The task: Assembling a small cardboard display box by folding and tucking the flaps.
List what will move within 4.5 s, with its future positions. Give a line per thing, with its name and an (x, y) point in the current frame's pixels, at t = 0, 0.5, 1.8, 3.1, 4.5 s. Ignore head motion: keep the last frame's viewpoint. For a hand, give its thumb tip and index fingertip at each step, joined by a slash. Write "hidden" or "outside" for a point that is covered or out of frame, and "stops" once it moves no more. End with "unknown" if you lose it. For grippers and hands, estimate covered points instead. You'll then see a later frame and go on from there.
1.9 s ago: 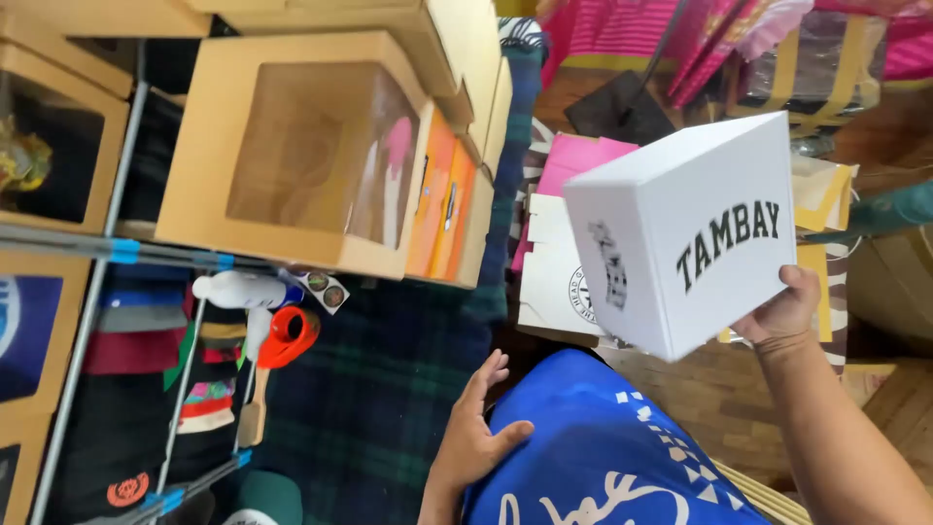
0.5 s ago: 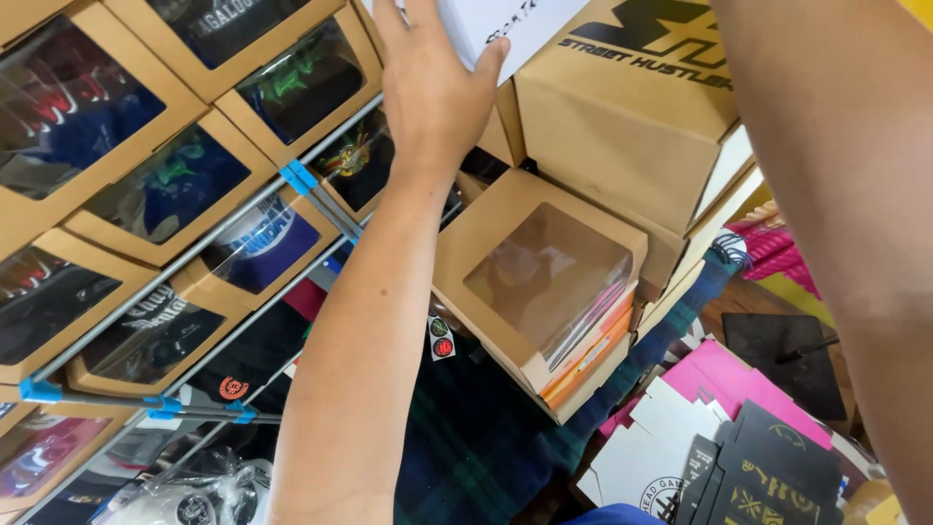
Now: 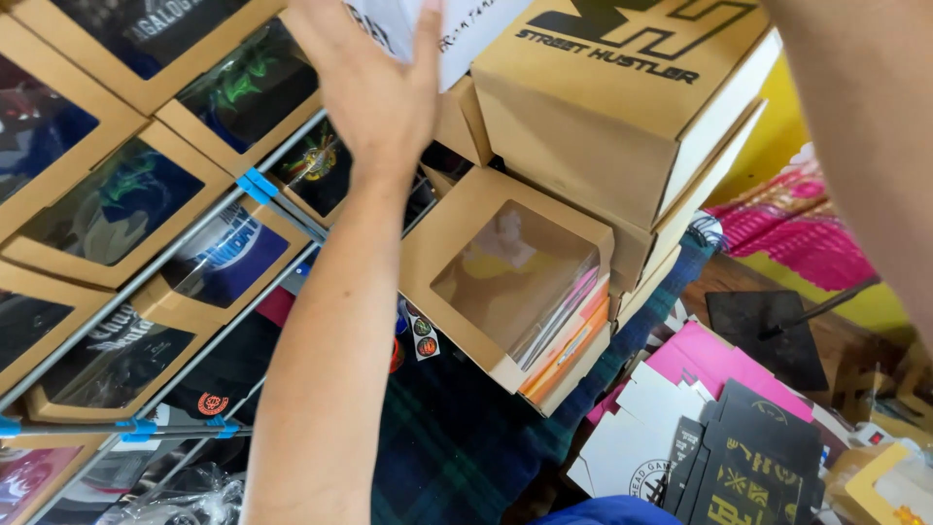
white window display box with round logo: (636, 452) (636, 452) (660, 461) (886, 499) (359, 516)

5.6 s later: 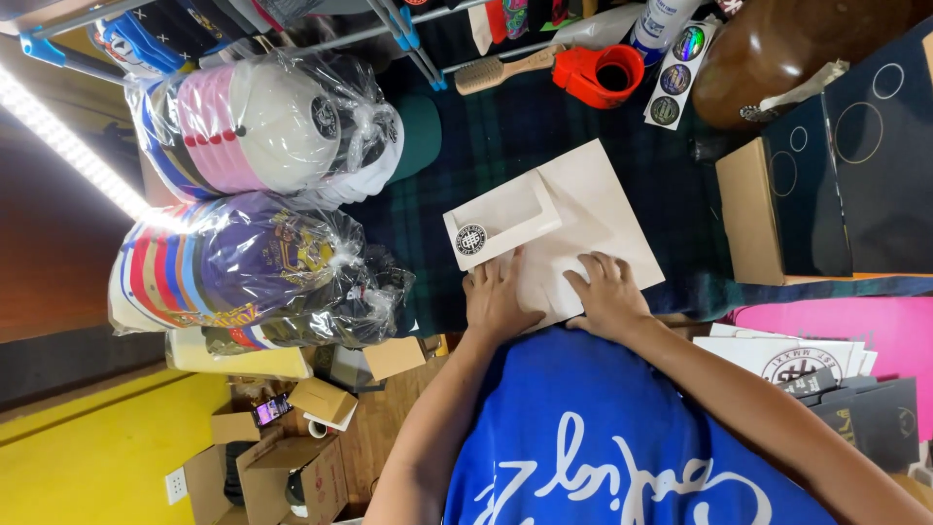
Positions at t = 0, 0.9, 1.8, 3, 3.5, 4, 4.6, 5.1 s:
white window display box with round logo: (557, 236) (501, 186) (549, 224) (534, 240) (528, 239) (531, 242) (533, 241) (541, 239)
left hand: (546, 322)/(521, 247) (448, 260)/(437, 270) (558, 313)/(581, 310) (470, 304)/(480, 261) (483, 271)/(486, 256) (495, 249)/(479, 248) (487, 248)/(490, 255) (499, 263)/(482, 229)
right hand: (569, 324)/(572, 275) (561, 236)/(576, 258) (623, 277)/(619, 247) (599, 294)/(601, 228) (572, 296)/(594, 226) (596, 298)/(597, 228) (600, 296)/(599, 229) (611, 299)/(613, 229)

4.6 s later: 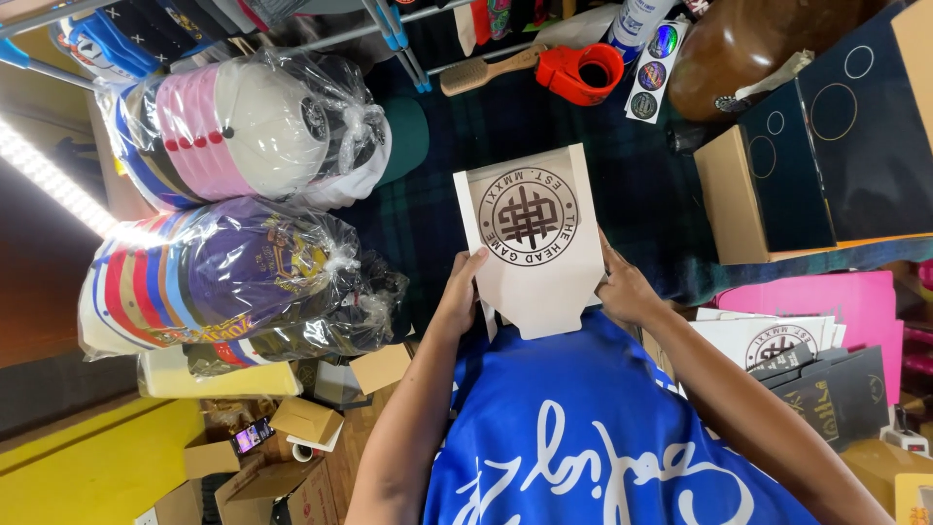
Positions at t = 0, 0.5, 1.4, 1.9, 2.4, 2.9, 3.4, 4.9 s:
white window display box with round logo: (531, 239) (539, 236) (545, 211) (551, 223) (574, 218) (530, 224) (527, 218) (522, 240)
left hand: (486, 247)/(487, 256) (502, 260)/(479, 230) (460, 233)/(479, 210) (476, 300)/(460, 216) (533, 267)/(489, 182) (510, 245)/(519, 212) (531, 256)/(526, 239) (482, 277)/(453, 229)
right hand: (599, 289)/(593, 224) (609, 291)/(608, 222) (591, 272)/(620, 191) (620, 230)/(602, 236) (622, 220)/(617, 218) (608, 221)/(615, 204) (561, 260)/(565, 218) (523, 216)/(513, 191)

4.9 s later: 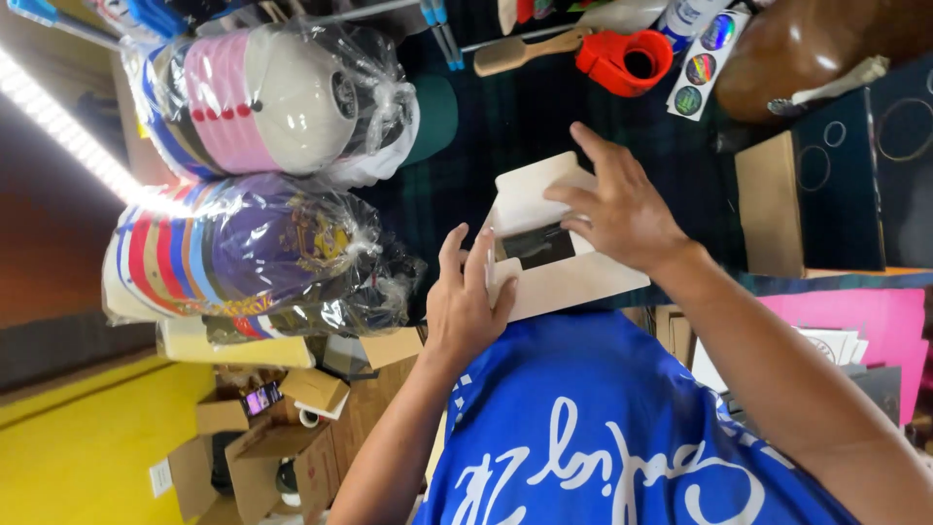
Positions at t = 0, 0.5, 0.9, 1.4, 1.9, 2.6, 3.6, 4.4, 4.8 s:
white window display box with round logo: (557, 245) (557, 275) (559, 278) (555, 273) (556, 276) (540, 252) (539, 249) (546, 252) (518, 192)
left hand: (513, 280)/(488, 229) (525, 295)/(534, 235) (531, 286)/(525, 236) (527, 278)/(532, 243) (521, 279)/(479, 218) (494, 269)/(522, 237) (537, 249)/(518, 204) (529, 230)/(502, 173) (592, 284)/(600, 254)
right hand: (558, 219)/(552, 193) (541, 264)/(539, 246) (535, 292)/(547, 278) (536, 295)/(542, 277) (581, 283)/(599, 257) (549, 202)/(559, 138) (567, 213)/(569, 181) (578, 213)/(593, 173) (694, 200)/(626, 198)

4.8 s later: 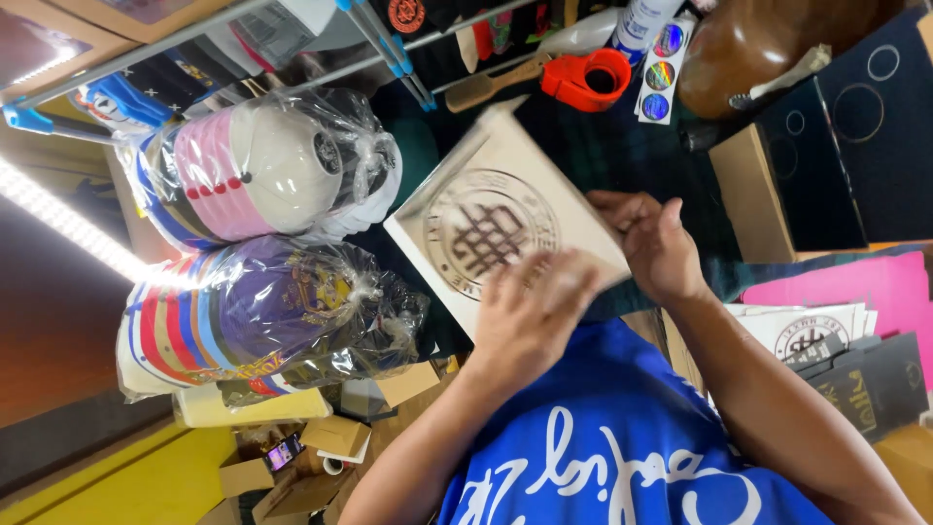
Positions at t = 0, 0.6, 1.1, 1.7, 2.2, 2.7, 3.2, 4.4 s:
white window display box with round logo: (504, 222) (525, 204) (525, 227) (520, 207) (535, 212) (509, 225) (505, 242) (511, 243)
left hand: (588, 301)/(591, 272) (457, 238)/(446, 218) (471, 259)/(440, 224) (439, 219)/(438, 219) (484, 171)/(486, 155) (471, 265)/(463, 253) (440, 221)/(419, 227) (443, 299)/(460, 262)
right hand: (674, 204)/(609, 209) (599, 247)/(593, 206) (582, 249)/(589, 226) (607, 217)/(605, 200) (562, 269)/(568, 252) (533, 296)/(515, 259) (581, 224)/(583, 209) (568, 279)/(581, 230)

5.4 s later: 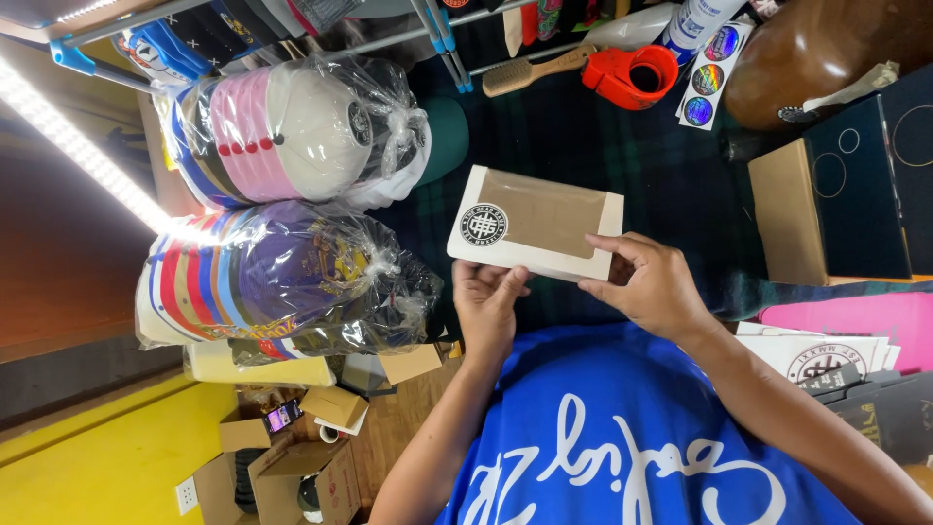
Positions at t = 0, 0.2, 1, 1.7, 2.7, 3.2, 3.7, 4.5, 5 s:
white window display box with round logo: (535, 223) (542, 221) (549, 223) (544, 225) (564, 223) stops
left hand: (519, 268)/(489, 251) (489, 263)/(429, 227) (483, 258)/(487, 250) (492, 268)/(479, 251) (561, 294)/(547, 216) (567, 278)/(535, 216) (567, 279)/(532, 221) (565, 275)/(530, 221) (573, 282)/(537, 223)
right hand: (583, 285)/(588, 235) (593, 271)/(593, 241) (603, 274)/(602, 252) (610, 276)/(595, 250) (608, 259)/(613, 242) (575, 283)/(594, 260) (588, 284)/(592, 277) (584, 264)/(588, 256) (589, 265)/(593, 258)

